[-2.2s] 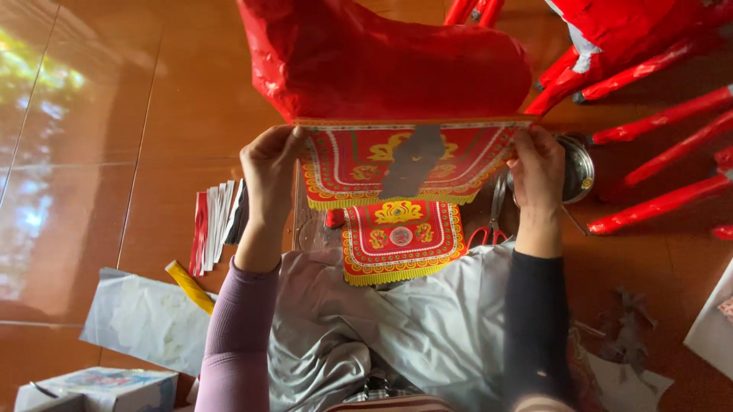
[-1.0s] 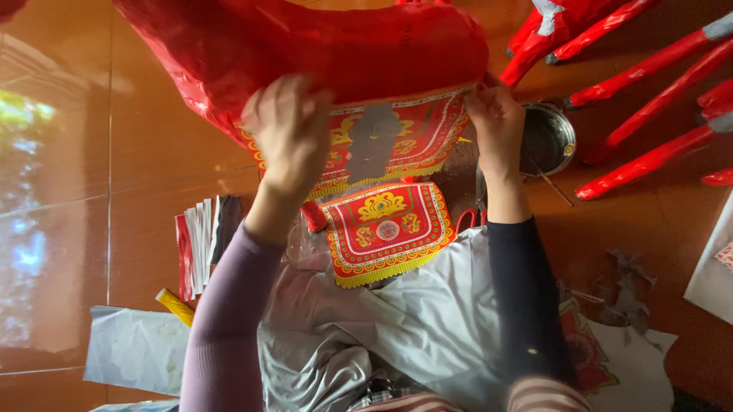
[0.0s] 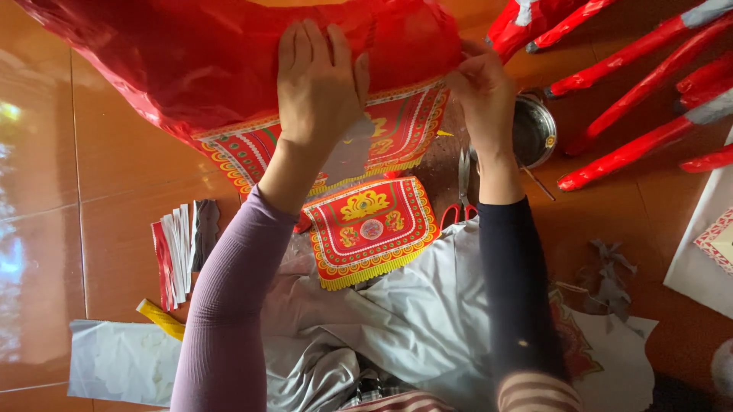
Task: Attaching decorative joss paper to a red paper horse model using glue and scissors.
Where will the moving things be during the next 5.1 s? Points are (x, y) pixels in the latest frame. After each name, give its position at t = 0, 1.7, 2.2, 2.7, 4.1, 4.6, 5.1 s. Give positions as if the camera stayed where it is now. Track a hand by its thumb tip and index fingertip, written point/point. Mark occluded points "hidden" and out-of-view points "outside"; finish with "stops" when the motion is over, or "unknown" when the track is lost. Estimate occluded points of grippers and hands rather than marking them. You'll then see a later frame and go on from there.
large red and gold fringed joss paper: (338, 143) (317, 152) (323, 155) (300, 172) stops
bunch of long white paper strips: hidden hidden hidden hidden (193, 281) (197, 273) (151, 279)
left hand: (361, 59)/(330, 26) (236, 129)/(154, 79) (224, 132)/(220, 116) (175, 209)/(175, 216) (198, 241)/(196, 240) (203, 235)/(203, 237) (148, 247)/(149, 246)
right hand: (447, 74)/(456, 72) (420, 229)/(419, 228) (422, 233)/(422, 232) (407, 244)/(415, 240) (336, 256)/(344, 256) stops

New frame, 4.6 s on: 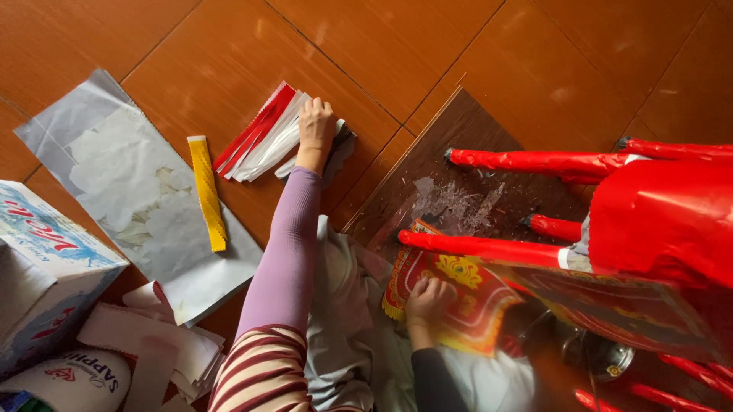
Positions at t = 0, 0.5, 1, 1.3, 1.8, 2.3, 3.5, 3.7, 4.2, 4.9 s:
large red and gold fringed joss paper: (607, 309) (607, 309) (607, 309) (607, 309) (607, 309) (607, 309) (607, 309) (607, 309) (607, 309) (634, 317)
bunch of long white paper strips: (286, 132) (272, 114) (590, 341) outside outside outside outside outside stops
single thin white paper strip: hidden hidden hidden hidden hidden hidden outside (602, 397) (248, 182) (279, 337)
left hand: (329, 109)/(326, 110) (304, 83)/(304, 82) (663, 188)/(664, 186) outside (685, 211)/(692, 193) outside (553, 257)/(543, 251) (502, 237)/(494, 232) (265, 197)/(267, 170) (617, 230)/(603, 220)
right hand: (424, 277)/(429, 281) (426, 277)/(430, 283) (415, 266)/(422, 272) (414, 263)/(419, 271) (415, 261)/(421, 268) (414, 261)/(420, 268) (684, 284)/(701, 249) (673, 285)/(716, 252) (504, 315)/(498, 301) (685, 339)/(693, 337)

